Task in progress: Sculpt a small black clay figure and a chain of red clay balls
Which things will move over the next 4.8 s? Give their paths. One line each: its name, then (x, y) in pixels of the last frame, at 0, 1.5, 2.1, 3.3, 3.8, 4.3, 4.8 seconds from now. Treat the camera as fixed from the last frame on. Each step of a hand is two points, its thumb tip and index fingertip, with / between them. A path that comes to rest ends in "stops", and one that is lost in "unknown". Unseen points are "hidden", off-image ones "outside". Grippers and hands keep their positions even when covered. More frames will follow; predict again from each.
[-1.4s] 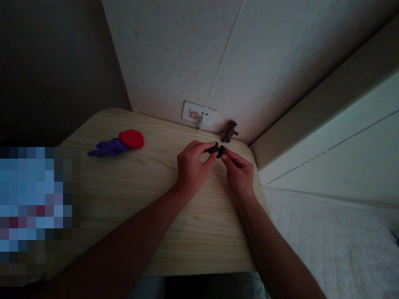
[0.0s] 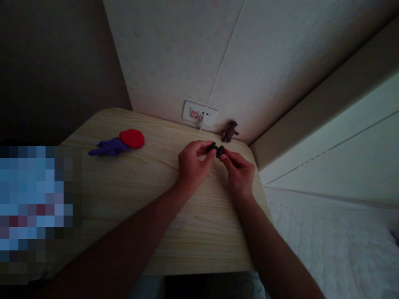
small black clay figure: (216, 149) (219, 148) (217, 150) (217, 151) (218, 152) (221, 153) (225, 153)
left hand: (214, 151)/(213, 144) (215, 153)/(216, 144) (221, 159)/(216, 140) (226, 157)/(219, 147) (227, 158)/(219, 147) (230, 159)/(221, 149) (225, 155)/(223, 149)

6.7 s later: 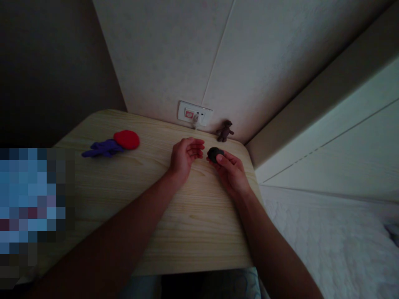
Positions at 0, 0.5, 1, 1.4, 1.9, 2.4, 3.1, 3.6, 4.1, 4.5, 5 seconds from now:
left hand: (194, 137)/(202, 143) (194, 138)/(203, 143) (194, 137)/(203, 143) (195, 138)/(203, 143) (194, 137)/(203, 143) (194, 137)/(203, 143) (195, 138)/(203, 143) (195, 138)/(203, 143) (195, 138)/(203, 143) (208, 146)/(211, 149) (213, 144)/(214, 149)
right hand: (217, 155)/(214, 151) (217, 156)/(217, 150) (217, 155)/(217, 148) (216, 156)/(216, 148) (217, 155)/(217, 149) (216, 156)/(217, 149) (216, 156)/(217, 149) (216, 156)/(217, 149) (217, 156)/(217, 149) (213, 158)/(224, 144) (214, 164)/(215, 147)

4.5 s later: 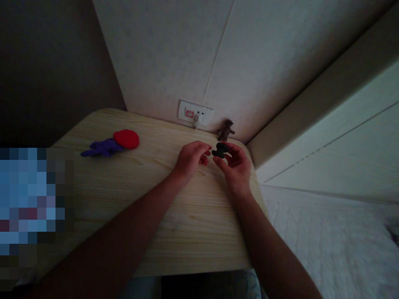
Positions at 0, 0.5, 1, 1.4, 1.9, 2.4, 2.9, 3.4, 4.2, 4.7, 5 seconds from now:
left hand: (209, 145)/(211, 149) (213, 143)/(214, 148) (215, 156)/(212, 142) (202, 152)/(206, 140) (217, 151)/(213, 148) (218, 147)/(214, 147) (221, 156)/(218, 148) (218, 156)/(216, 146) (220, 156)/(217, 148) stops
right hand: (214, 158)/(225, 144) (214, 164)/(216, 147) (215, 155)/(218, 146) (212, 161)/(222, 147) (213, 159)/(224, 148) (211, 162)/(213, 150) (219, 152)/(217, 151) (217, 153)/(215, 151) (220, 152)/(222, 147) (218, 153)/(219, 148) (218, 153)/(218, 148)

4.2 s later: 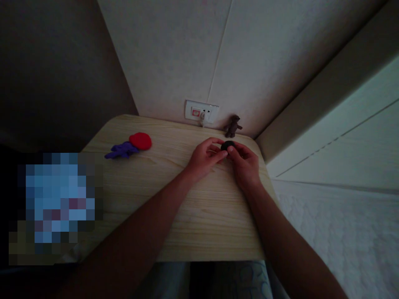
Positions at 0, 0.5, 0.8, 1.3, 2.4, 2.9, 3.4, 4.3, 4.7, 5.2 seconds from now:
small black clay figure: (227, 146) (226, 147) (226, 147) (240, 147) stops
red clay lump: (141, 141) (141, 141) (141, 141) (141, 141) (141, 141) (141, 141) (141, 141) (141, 141) (141, 141) (167, 129)
purple clay piece: (122, 150) (122, 150) (122, 150) (122, 150) (122, 150) (122, 150) (122, 150) (125, 148) (127, 147) (152, 144)
left hand: (229, 152)/(225, 144) (228, 151)/(222, 145) (228, 151)/(223, 145) (208, 141)/(205, 137) (210, 142)/(207, 137) (206, 149)/(197, 157) (208, 147)/(204, 157) (136, 157)/(121, 152) (137, 155)/(127, 142) (171, 129)/(172, 130)
right hand: (228, 148)/(229, 143) (226, 148)/(227, 144) (226, 149)/(226, 144) (235, 148)/(242, 145) (232, 148)/(247, 140) (196, 172)/(202, 176) (200, 172)/(205, 173) (200, 166)/(203, 172) stops

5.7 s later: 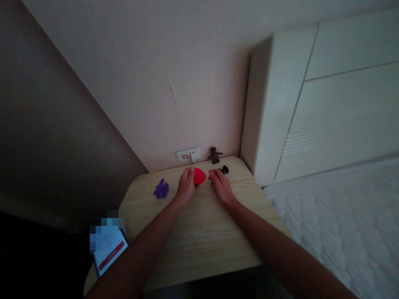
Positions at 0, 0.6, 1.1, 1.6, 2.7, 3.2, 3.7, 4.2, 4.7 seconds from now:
red clay lump: (198, 176) (197, 181) (195, 187) (201, 176) (202, 179) (199, 179) (203, 181) (200, 176) (201, 180)
left hand: (193, 166)/(197, 173) (190, 170)/(198, 183) (193, 169)/(197, 182) (204, 179)/(201, 173) (204, 177)/(204, 175) (202, 176)/(201, 175) (204, 177)/(205, 177) (204, 177)/(204, 173) (204, 179)/(205, 177)
right hand: (210, 173)/(207, 175) (196, 184)/(199, 182) (196, 185)/(197, 185) (204, 175)/(208, 172) (203, 177)/(204, 172) (200, 184)/(202, 177) (206, 182)/(206, 181) (203, 177)/(205, 167) (203, 177)/(201, 174)

